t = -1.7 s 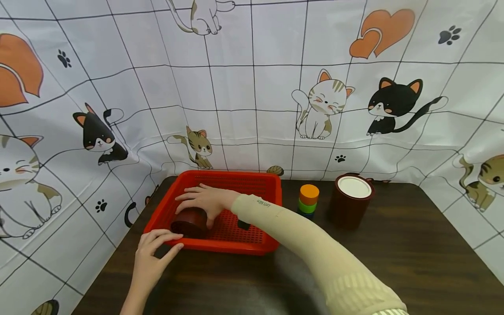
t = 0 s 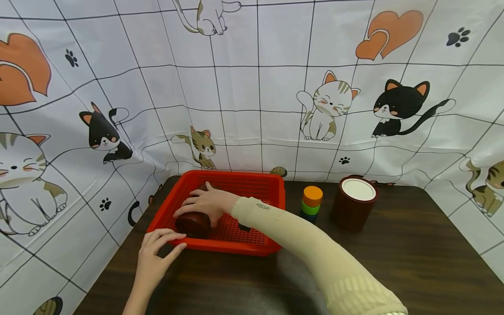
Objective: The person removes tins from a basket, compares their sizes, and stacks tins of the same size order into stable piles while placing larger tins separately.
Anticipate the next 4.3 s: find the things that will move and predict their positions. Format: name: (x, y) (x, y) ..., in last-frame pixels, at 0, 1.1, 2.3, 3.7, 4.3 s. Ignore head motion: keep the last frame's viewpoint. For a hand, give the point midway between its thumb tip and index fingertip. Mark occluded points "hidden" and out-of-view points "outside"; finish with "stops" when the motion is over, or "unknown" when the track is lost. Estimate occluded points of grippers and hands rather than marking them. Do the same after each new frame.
dark red tin with dark red top: (194, 221) (192, 209) (200, 187) (228, 180) (274, 186)
right hand: (191, 222) (187, 205) (198, 174) (231, 164) (276, 173)

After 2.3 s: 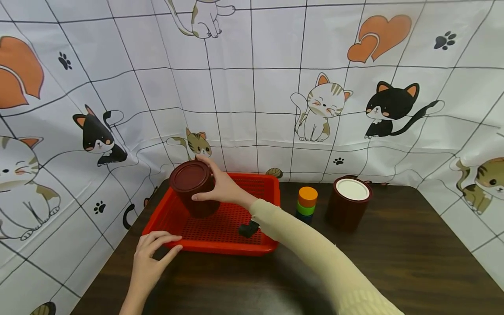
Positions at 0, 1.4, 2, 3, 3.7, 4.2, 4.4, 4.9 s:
dark red tin with dark red top: (195, 189) (223, 181) (268, 187) (351, 182) (394, 168) (405, 163) (410, 161) (416, 166)
right hand: (194, 176) (225, 165) (271, 174) (360, 172) (407, 157) (419, 151) (420, 150) (425, 155)

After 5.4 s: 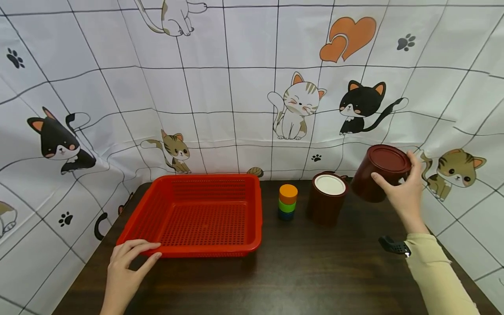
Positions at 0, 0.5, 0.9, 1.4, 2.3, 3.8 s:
dark red tin with dark red top: (380, 172) (372, 183) (370, 187) (367, 196) stops
right hand: (387, 163) (378, 172) (375, 177) (372, 184) (369, 186) (370, 189)

